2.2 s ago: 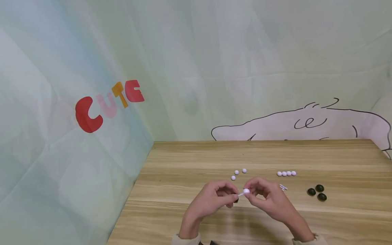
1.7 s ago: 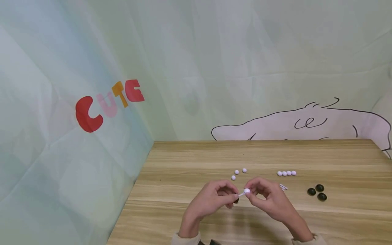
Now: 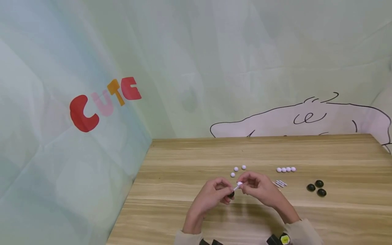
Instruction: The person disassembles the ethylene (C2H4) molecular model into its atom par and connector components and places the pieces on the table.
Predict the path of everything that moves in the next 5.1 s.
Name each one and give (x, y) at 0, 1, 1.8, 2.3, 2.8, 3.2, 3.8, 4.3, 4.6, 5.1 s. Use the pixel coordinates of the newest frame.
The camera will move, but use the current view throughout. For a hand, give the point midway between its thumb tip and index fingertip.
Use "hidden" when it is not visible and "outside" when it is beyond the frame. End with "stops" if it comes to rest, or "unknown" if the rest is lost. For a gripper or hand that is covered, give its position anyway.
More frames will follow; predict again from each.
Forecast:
small white atom ball: (240, 184) (255, 171) (238, 175) (231, 179) stops
white connector rod: (236, 189) (223, 185) (232, 185) (232, 186) (232, 186) (231, 185) (238, 190) (251, 187) (273, 181) (274, 193)
black atom ball: (231, 194) (217, 191) (227, 192) (227, 192) (226, 192) (226, 191) (226, 192) (225, 193) (213, 189) (216, 190)
left hand: (226, 187) (213, 185) (222, 185) (222, 185) (221, 185) (221, 184) (228, 186) (219, 186) (208, 181) (211, 182)
right hand: (231, 183) (242, 171) (230, 174) (223, 180) (223, 180) (226, 175) (233, 188) (247, 186) (268, 181) (267, 195)

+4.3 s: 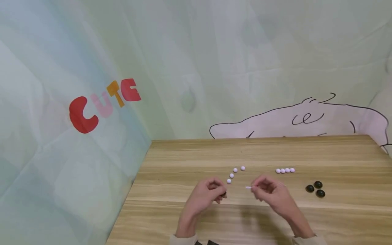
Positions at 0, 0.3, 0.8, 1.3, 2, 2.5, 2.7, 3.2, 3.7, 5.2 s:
white connector rod: (249, 187) (272, 181) (273, 194) (275, 203) (275, 205) (275, 205) (275, 205) (276, 206) (276, 206) hidden
black atom ball: (224, 194) (212, 189) (215, 190) (217, 190) (219, 191) (223, 190) (225, 188) (234, 188) (249, 185) (296, 189)
left hand: (218, 187) (206, 182) (210, 183) (211, 183) (213, 185) (218, 186) (222, 186) (230, 186) (243, 183) (287, 187)
right hand: (245, 187) (267, 181) (266, 196) (267, 204) (267, 205) (268, 205) (268, 205) (273, 202) (285, 196) (313, 188)

